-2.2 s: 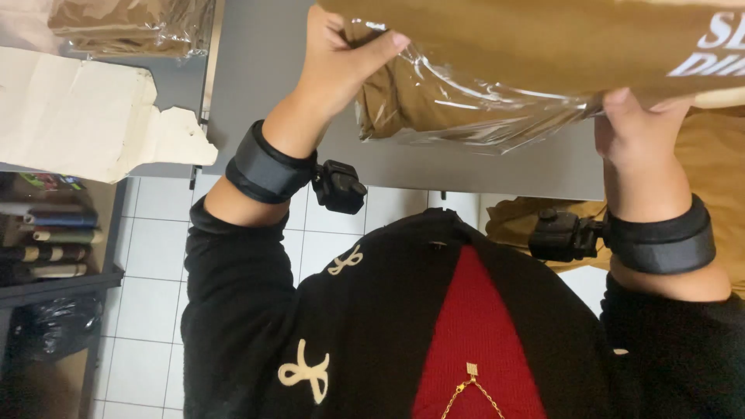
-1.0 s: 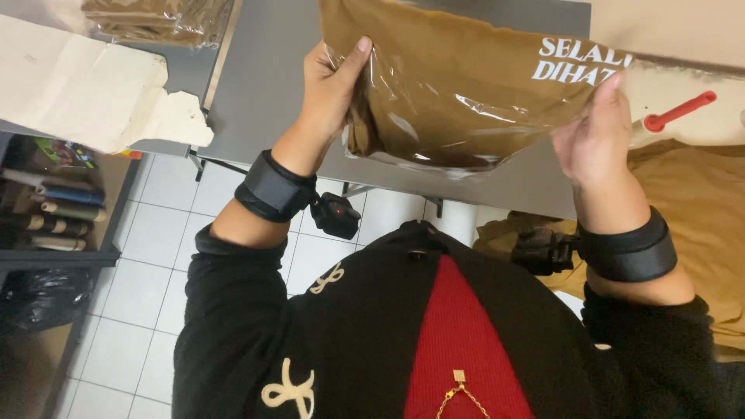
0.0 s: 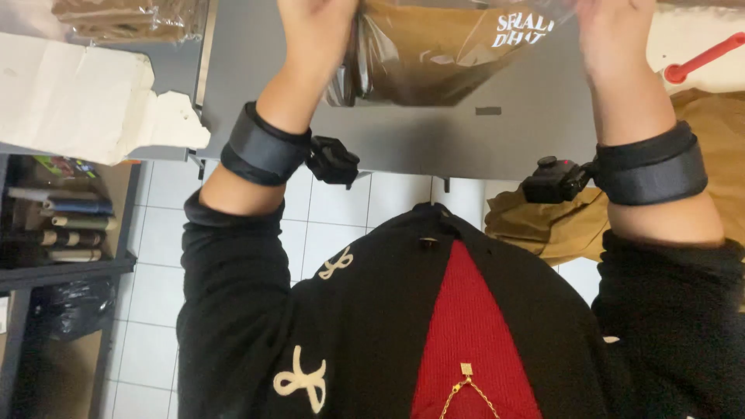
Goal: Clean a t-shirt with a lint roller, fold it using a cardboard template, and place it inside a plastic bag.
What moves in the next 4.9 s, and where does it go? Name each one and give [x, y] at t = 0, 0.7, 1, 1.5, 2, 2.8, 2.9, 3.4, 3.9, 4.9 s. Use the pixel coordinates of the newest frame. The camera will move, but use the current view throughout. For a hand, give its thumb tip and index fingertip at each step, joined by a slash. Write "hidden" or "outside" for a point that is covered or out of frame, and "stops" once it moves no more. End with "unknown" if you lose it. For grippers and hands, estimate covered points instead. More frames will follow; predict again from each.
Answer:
brown t-shirt in clear plastic bag: [448, 47] [479, 99] [472, 109] [469, 109] [436, 119] [422, 115] [425, 115] [442, 118] [464, 107] [491, 111]
right hand: outside [541, 180]/[538, 190] [514, 186]/[510, 189] [556, 145]/[547, 140] [477, 164]/[472, 170] [464, 169]/[469, 150] [464, 174]/[464, 148] [536, 147]/[512, 154] [563, 187]/[546, 195] [569, 145]/[557, 142]

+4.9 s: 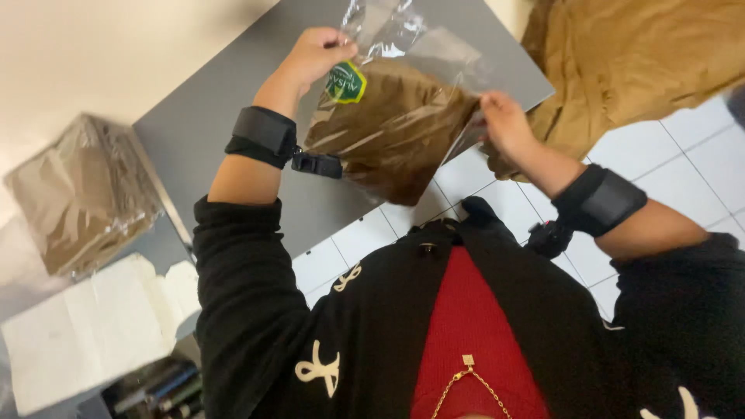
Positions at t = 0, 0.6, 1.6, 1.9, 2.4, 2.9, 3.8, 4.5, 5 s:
brown t-shirt in clear plastic bag: [393, 122] [323, 128] [355, 151] [392, 135] [386, 129] [407, 132] [430, 113] [402, 114] [404, 99]
left hand: [351, 50]/[350, 50] [309, 187]/[299, 192] [360, 245]/[353, 232] [367, 240]/[366, 224] [361, 211]/[343, 186] [366, 245]/[365, 235] [344, 110]/[338, 99] [336, 126]/[322, 125] [356, 119]/[345, 108]
right hand: [481, 97]/[471, 99] [422, 103]/[405, 107] [465, 140]/[462, 143] [539, 60]/[537, 63] [468, 122]/[486, 111] [491, 78]/[497, 72] [466, 50]/[455, 55] [463, 48]/[462, 42] [454, 36]/[450, 46]

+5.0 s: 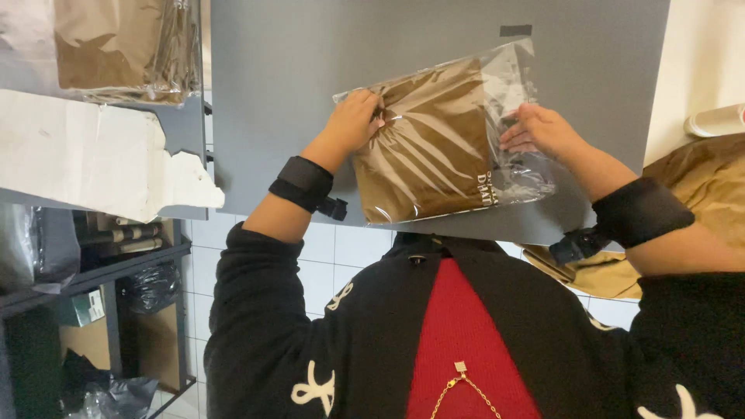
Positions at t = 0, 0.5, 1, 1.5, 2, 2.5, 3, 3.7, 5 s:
brown t-shirt in clear plastic bag: [433, 142] [430, 143] [387, 152] [417, 122] [422, 149] [435, 163] [439, 174] [431, 187] [422, 115]
left hand: [383, 122]/[380, 106] [387, 89]/[377, 48] [428, 72]/[432, 51] [368, 27]/[360, 15] [344, 173]/[342, 176] [348, 226]/[345, 201] [369, 201]/[369, 193] [366, 219]/[363, 219] [375, 156]/[360, 146]
right hand: [517, 113]/[508, 116] [542, 176]/[560, 175] [445, 194]/[447, 190] [524, 122]/[533, 114] [501, 191]/[505, 199] [505, 235]/[509, 226] [499, 230]/[502, 220] [503, 225]/[509, 233] [511, 130]/[521, 125]

